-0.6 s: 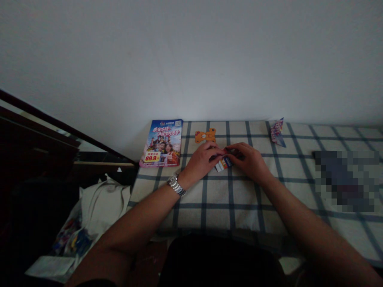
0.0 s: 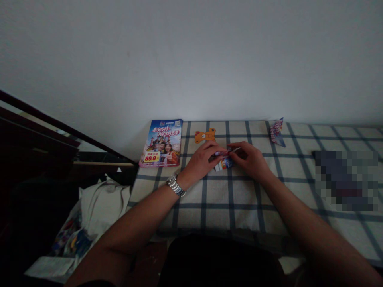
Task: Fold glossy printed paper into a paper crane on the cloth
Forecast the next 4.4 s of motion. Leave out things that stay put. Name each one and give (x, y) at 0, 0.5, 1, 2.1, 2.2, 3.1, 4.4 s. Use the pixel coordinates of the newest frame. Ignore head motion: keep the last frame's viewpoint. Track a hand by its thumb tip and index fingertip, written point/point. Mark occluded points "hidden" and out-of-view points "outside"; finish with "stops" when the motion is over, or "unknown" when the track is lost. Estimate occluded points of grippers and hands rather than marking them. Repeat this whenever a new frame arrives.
folded colorful glossy paper: (223, 160) (223, 155) (224, 150) (226, 149) (226, 150) (227, 155) (224, 159)
left hand: (223, 157)/(228, 153) (221, 156)/(225, 146) (217, 153)/(219, 151) (222, 159)/(224, 156) (223, 161)/(225, 158) (226, 162)/(227, 158) (223, 161)/(224, 154)

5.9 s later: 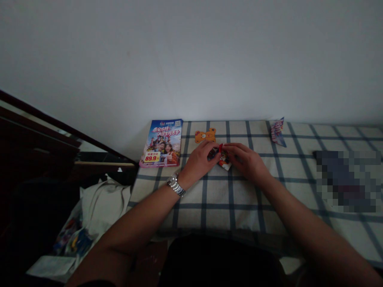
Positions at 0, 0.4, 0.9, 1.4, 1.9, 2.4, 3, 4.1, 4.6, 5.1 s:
folded colorful glossy paper: (223, 158) (223, 158) (222, 159) (224, 159) (226, 163) (226, 158) (223, 159) (222, 150) (223, 160) (223, 160)
left hand: (220, 154)/(221, 148) (220, 154)/(221, 149) (219, 154)/(221, 149) (220, 154)/(224, 152) (223, 159)/(228, 156) (222, 156)/(225, 151) (219, 154)/(223, 151) (217, 147)/(216, 146) (219, 152)/(222, 149) (220, 153)/(221, 152)
right hand: (230, 156)/(221, 149) (229, 156)/(220, 152) (227, 158)/(221, 154) (230, 153)/(228, 151) (230, 153)/(230, 150) (233, 150)/(234, 148) (230, 154)/(230, 155) (232, 149)/(232, 151) (231, 153)/(229, 154) (232, 153)/(229, 152)

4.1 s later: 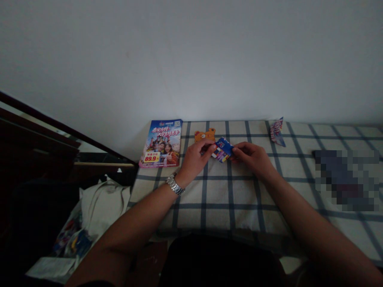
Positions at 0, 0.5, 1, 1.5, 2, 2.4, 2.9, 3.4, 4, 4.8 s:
folded colorful glossy paper: (222, 150) (222, 159) (223, 159) (223, 160) (223, 160) (223, 160) (223, 159) (223, 159) (223, 156) (222, 156)
left hand: (216, 147)/(216, 146) (219, 152)/(221, 149) (219, 153)/(221, 152) (220, 153)/(221, 152) (220, 153)/(221, 151) (220, 153)/(222, 151) (219, 152)/(222, 151) (219, 152)/(221, 150) (219, 148)/(218, 148) (219, 147)/(216, 150)

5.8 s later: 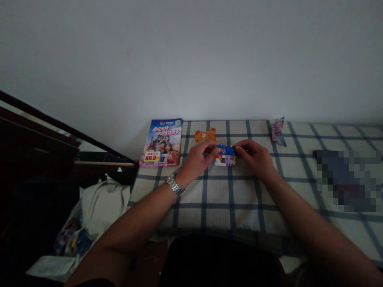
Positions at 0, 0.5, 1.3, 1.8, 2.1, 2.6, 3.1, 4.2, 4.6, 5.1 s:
folded colorful glossy paper: (225, 155) (225, 156) (227, 154) (228, 151) (228, 151) (229, 150) (230, 149) (228, 153) (225, 163) (223, 160)
left hand: (220, 151)/(219, 148) (220, 150)/(218, 150) (220, 151)/(219, 152) (222, 152)/(221, 153) (221, 152)/(220, 155) (223, 154)/(222, 154) (223, 154)/(220, 154) (221, 151)/(220, 143) (224, 156)/(226, 153) (222, 153)/(223, 151)

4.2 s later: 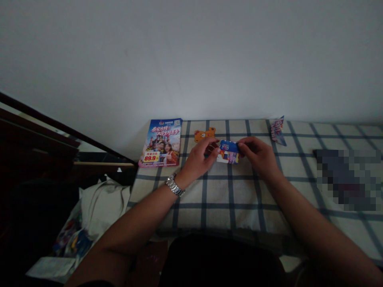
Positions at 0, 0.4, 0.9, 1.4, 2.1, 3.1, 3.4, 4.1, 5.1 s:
folded colorful glossy paper: (228, 152) (225, 163) (223, 159) (226, 162) (226, 168) (225, 165) (225, 163) (225, 161) (226, 160)
left hand: (220, 150)/(220, 143) (224, 155)/(226, 152) (221, 152)/(222, 150) (224, 155)/(223, 153) (224, 157)/(226, 155) (224, 156)/(224, 154) (223, 154)/(222, 156) stops
right hand: (239, 145)/(238, 146) (230, 153)/(229, 153) (231, 153)/(230, 152) (232, 153)/(231, 154) (229, 158)/(227, 159) (230, 155)/(229, 158) (230, 154)/(228, 155) (232, 151)/(230, 155) (233, 150)/(232, 154)

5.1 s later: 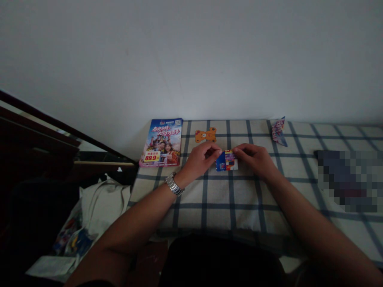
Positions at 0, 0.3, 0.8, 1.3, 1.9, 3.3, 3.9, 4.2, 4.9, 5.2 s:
folded colorful glossy paper: (227, 160) (226, 160) (226, 164) (225, 164) (226, 166) (226, 168) (226, 168) stops
left hand: (222, 152)/(221, 154) (222, 152)/(220, 155) (225, 157)/(225, 157) (224, 155)/(223, 156) (223, 157)/(222, 158) (225, 159)/(222, 160) (224, 159)/(222, 160) (224, 157)/(221, 159) stops
right hand: (233, 150)/(232, 154) (233, 152)/(232, 157) (231, 154)/(232, 160) (230, 154)/(229, 158) (230, 156)/(229, 161) (230, 156)/(231, 163) (230, 157)/(231, 164) (230, 155)/(230, 163) stops

